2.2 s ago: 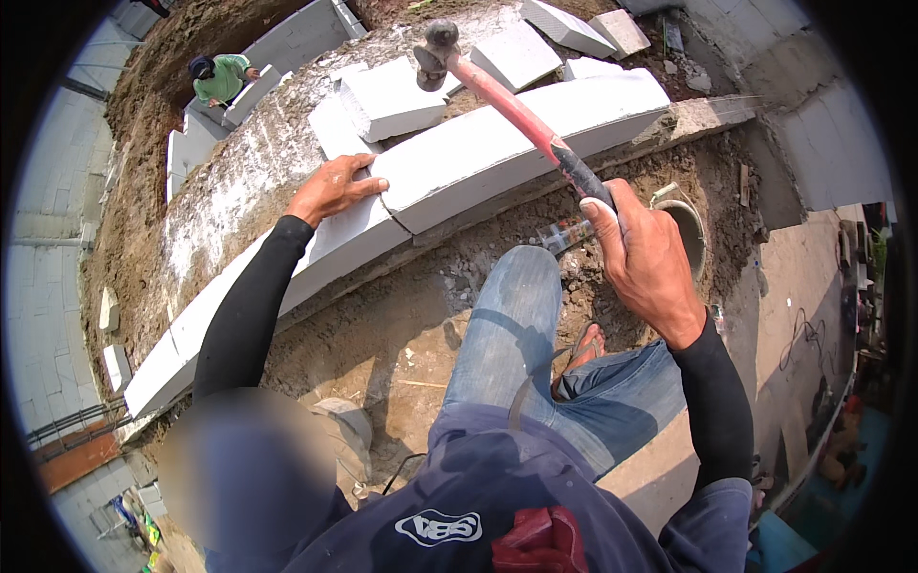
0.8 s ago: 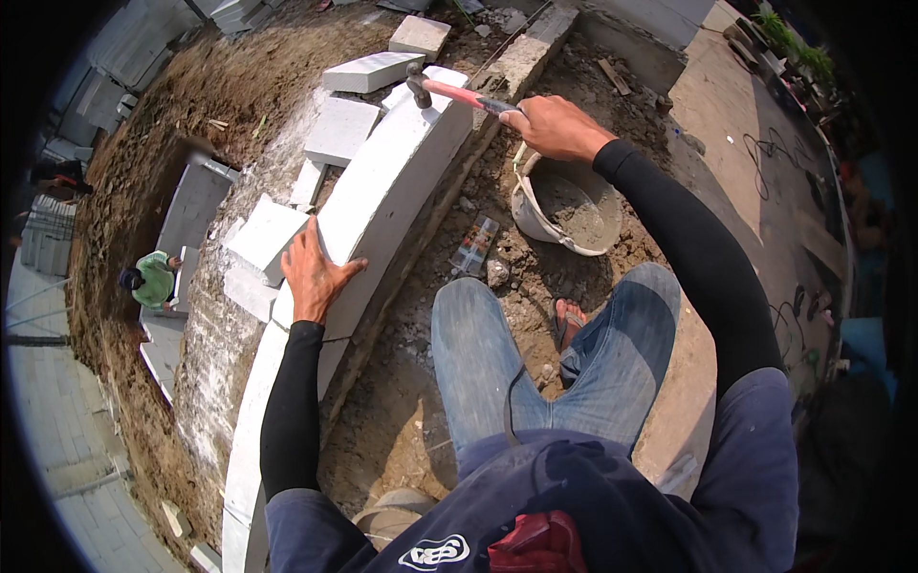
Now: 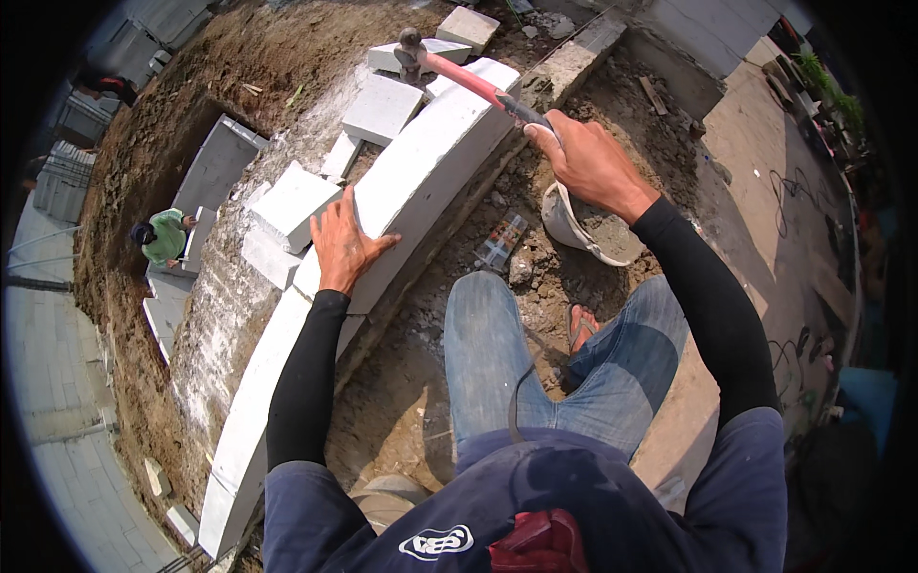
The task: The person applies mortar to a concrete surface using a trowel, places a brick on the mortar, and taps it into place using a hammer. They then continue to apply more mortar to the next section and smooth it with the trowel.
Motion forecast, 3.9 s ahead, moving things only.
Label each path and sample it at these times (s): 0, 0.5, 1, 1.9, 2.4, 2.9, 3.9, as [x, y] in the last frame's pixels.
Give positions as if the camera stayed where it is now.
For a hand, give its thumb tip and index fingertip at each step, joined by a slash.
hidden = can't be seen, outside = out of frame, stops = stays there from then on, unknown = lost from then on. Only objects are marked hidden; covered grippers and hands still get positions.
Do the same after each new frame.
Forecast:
red-handled hammer: [480, 89] [472, 128] [468, 157] [370, 259] [382, 267] [499, 129] [514, 82]
left hand: [398, 239]/[352, 186] [404, 237]/[356, 184] [406, 236]/[347, 183] [324, 275]/[314, 262] [325, 274]/[316, 262] [334, 247]/[315, 227] [388, 180]/[359, 200]
right hand: [534, 131]/[560, 140] [523, 180]/[547, 181] [520, 195]/[544, 195] [441, 303]/[462, 291] [450, 301]/[474, 290] [553, 172]/[571, 193] [559, 112]/[578, 122]

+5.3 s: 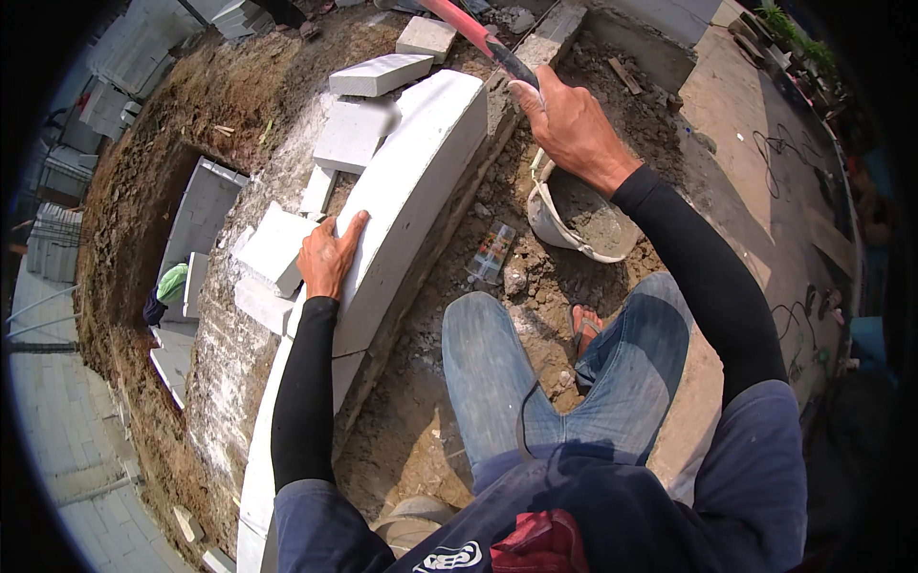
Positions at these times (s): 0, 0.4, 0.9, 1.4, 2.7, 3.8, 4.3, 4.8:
red-handled hammer: [470, 29] [480, 37] [492, 106] [449, 129] [541, 88] [455, 251] [339, 350] [356, 341]
left hand: [364, 214]/[337, 241] [365, 214]/[337, 244] [364, 213]/[335, 241] [364, 217]/[336, 247] [362, 221]/[337, 238] [324, 321]/[305, 302] [324, 323]/[303, 302] [320, 328]/[306, 306]
right hand: [515, 89]/[541, 95] [526, 94]/[547, 105] [529, 128]/[553, 133] [514, 163]/[537, 162] [555, 98]/[550, 96] [557, 267]/[545, 234] [451, 332]/[419, 304] [454, 339]/[422, 311]

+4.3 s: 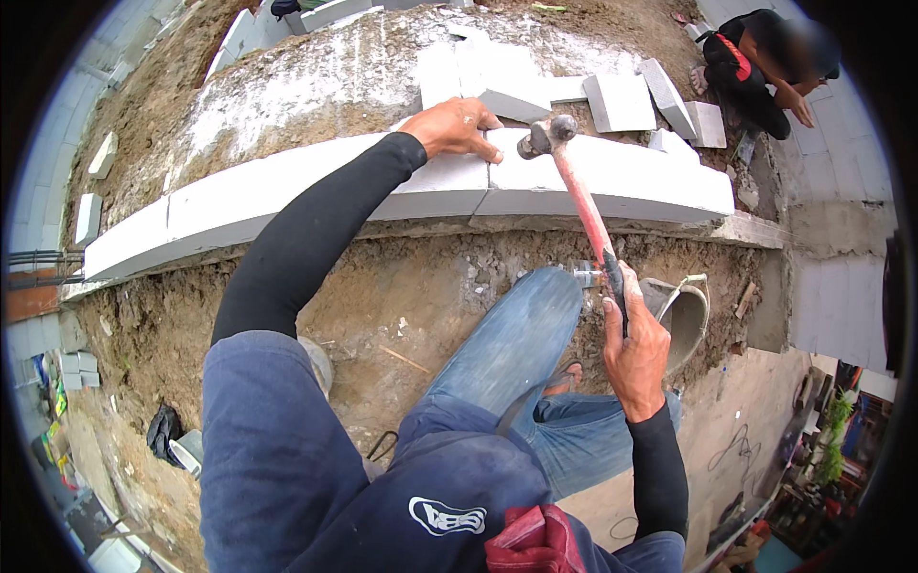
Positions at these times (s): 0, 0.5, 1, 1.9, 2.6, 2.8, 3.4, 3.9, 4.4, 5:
red-handled hammer: [590, 219] [573, 224] [761, 244] [602, 204] [701, 241] [724, 242] [717, 225] [630, 172] [641, 178] [641, 178]
left hand: [497, 161]/[492, 127] [491, 159]/[490, 131] [490, 165]/[485, 125] [487, 158]/[479, 134] [473, 153]/[477, 130] [478, 153]/[481, 128] [484, 157]/[486, 124] [458, 146]/[465, 114] [566, 271]/[599, 250] [464, 306]/[458, 293]
right hand: [608, 302]/[624, 263] [590, 304]/[605, 264] [735, 285]/[744, 272] [608, 293]/[627, 253] [680, 290]/[695, 268] [694, 288]/[709, 271] [717, 274]/[727, 261] [659, 184]/[665, 158] [652, 453]/[659, 447] [606, 455]/[637, 461]

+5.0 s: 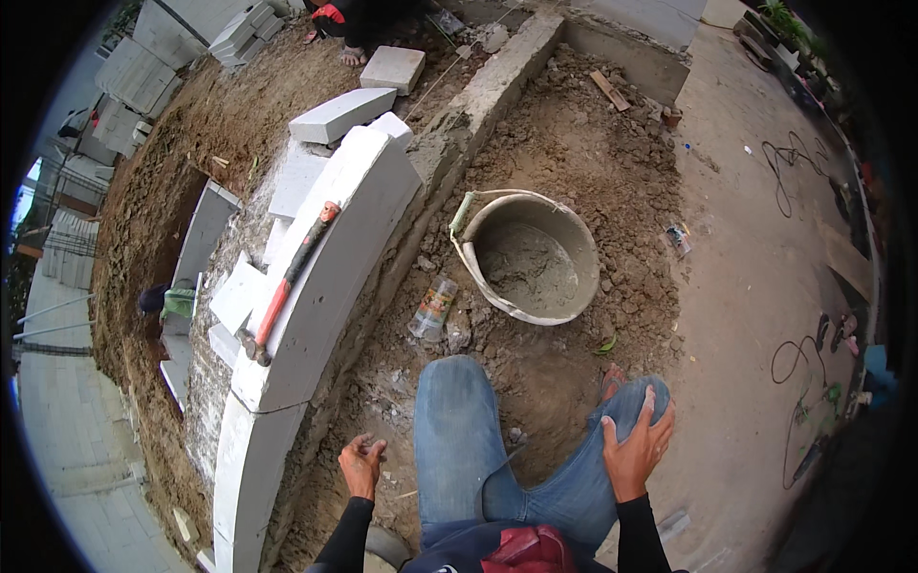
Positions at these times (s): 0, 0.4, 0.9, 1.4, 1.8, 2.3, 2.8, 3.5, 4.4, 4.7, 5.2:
wooden-handled trowel: hidden outside outside outside outside outside outside [419, 381] [375, 356] [462, 278] [578, 219]
left hand: [379, 444]/[372, 438] [395, 569]/[383, 562] outside outside outside outside outside [421, 444]/[379, 458] [400, 356]/[384, 380] [404, 391]/[400, 405] [419, 388]/[424, 392]
right hand: [611, 422]/[653, 391] [646, 425]/[671, 390] [722, 410]/[725, 385] [652, 485]/[660, 463] outside outside outside [440, 376]/[451, 356] [400, 346]/[403, 332] [516, 255]/[517, 253] [623, 256]/[621, 237]

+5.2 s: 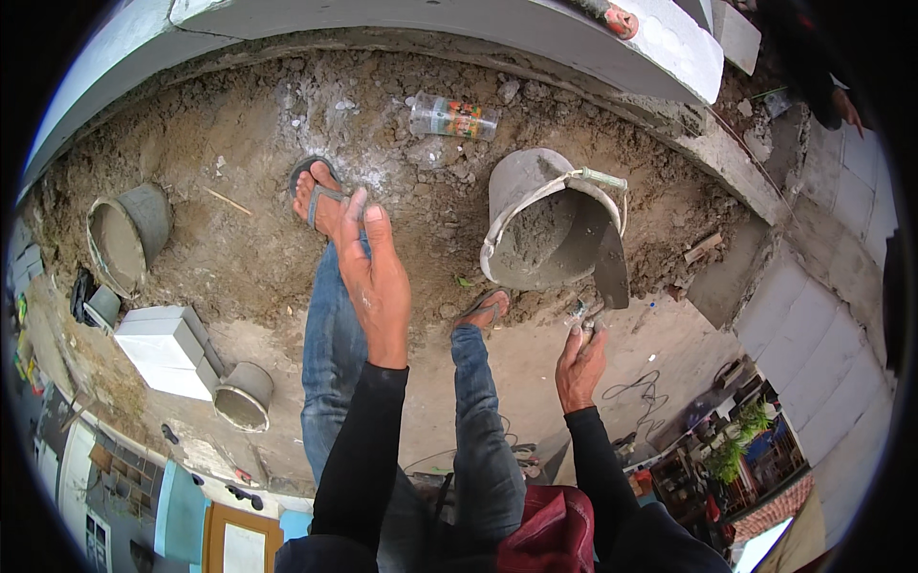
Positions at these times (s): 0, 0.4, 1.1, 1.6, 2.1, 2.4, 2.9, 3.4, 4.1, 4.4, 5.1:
wooden-handled trowel: [602, 294] [421, 123] [453, 105] [520, 91] [581, 281] [568, 216] [545, 265] [561, 234] [542, 230] [519, 249] [516, 243]
mortar bucket with pale green handle grip: [549, 223] [549, 223] [549, 223] [549, 223] [549, 223] [550, 225] [568, 247] [561, 243] [537, 238] stops
left hand: [377, 212]/[365, 196] [377, 194]/[370, 180] [377, 186]/[371, 174] [393, 184]/[389, 174] [454, 230]/[429, 211] [499, 227]/[480, 199] [522, 261]/[515, 243] [513, 233]/[501, 217] [488, 234]/[473, 214] [496, 228]/[481, 210] [497, 230]/[481, 229]
right hand: [571, 332]/[586, 324] [459, 145]/[477, 142] [482, 120]/[496, 118] [552, 109]/[561, 103] [569, 326]/[581, 321] [547, 239]/[555, 237] [546, 275]/[549, 285] [565, 230]/[559, 230] [530, 273]/[532, 270] [520, 275]/[521, 270] [514, 266]/[520, 262]

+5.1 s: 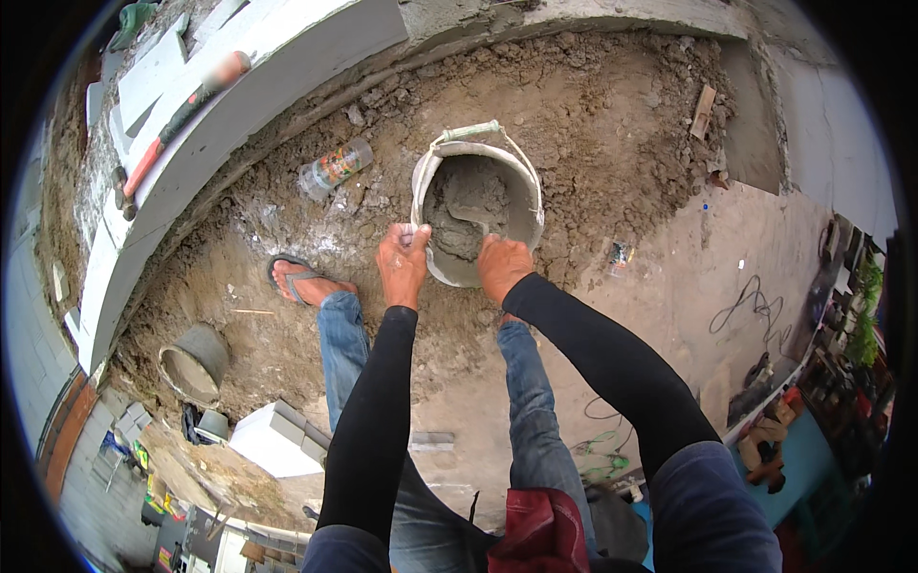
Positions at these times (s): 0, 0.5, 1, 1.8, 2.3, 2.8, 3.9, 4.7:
wooden-handled trowel: [475, 223] [497, 228] [573, 285] [616, 480] [710, 401] [807, 282] [816, 286] [766, 159]
mortar bucket with pale green handle grip: [478, 212] [479, 216] [507, 215] [495, 329] [410, 470] [507, 446] [574, 385] [638, 131]
left hand: [425, 225]/[416, 232] [422, 223]/[413, 238] [468, 221]/[440, 232] [444, 373]/[429, 368] [414, 488]/[388, 484] [500, 481]/[491, 473] [579, 428]/[555, 432] [663, 171]/[642, 172]
right hand: [489, 245]/[495, 238] [509, 284]/[520, 275] [574, 341]/[584, 331] [604, 491]/[602, 490] [696, 414]/[693, 412] [796, 301]/[792, 299] [812, 311]/[808, 305] [783, 188]/[787, 182]

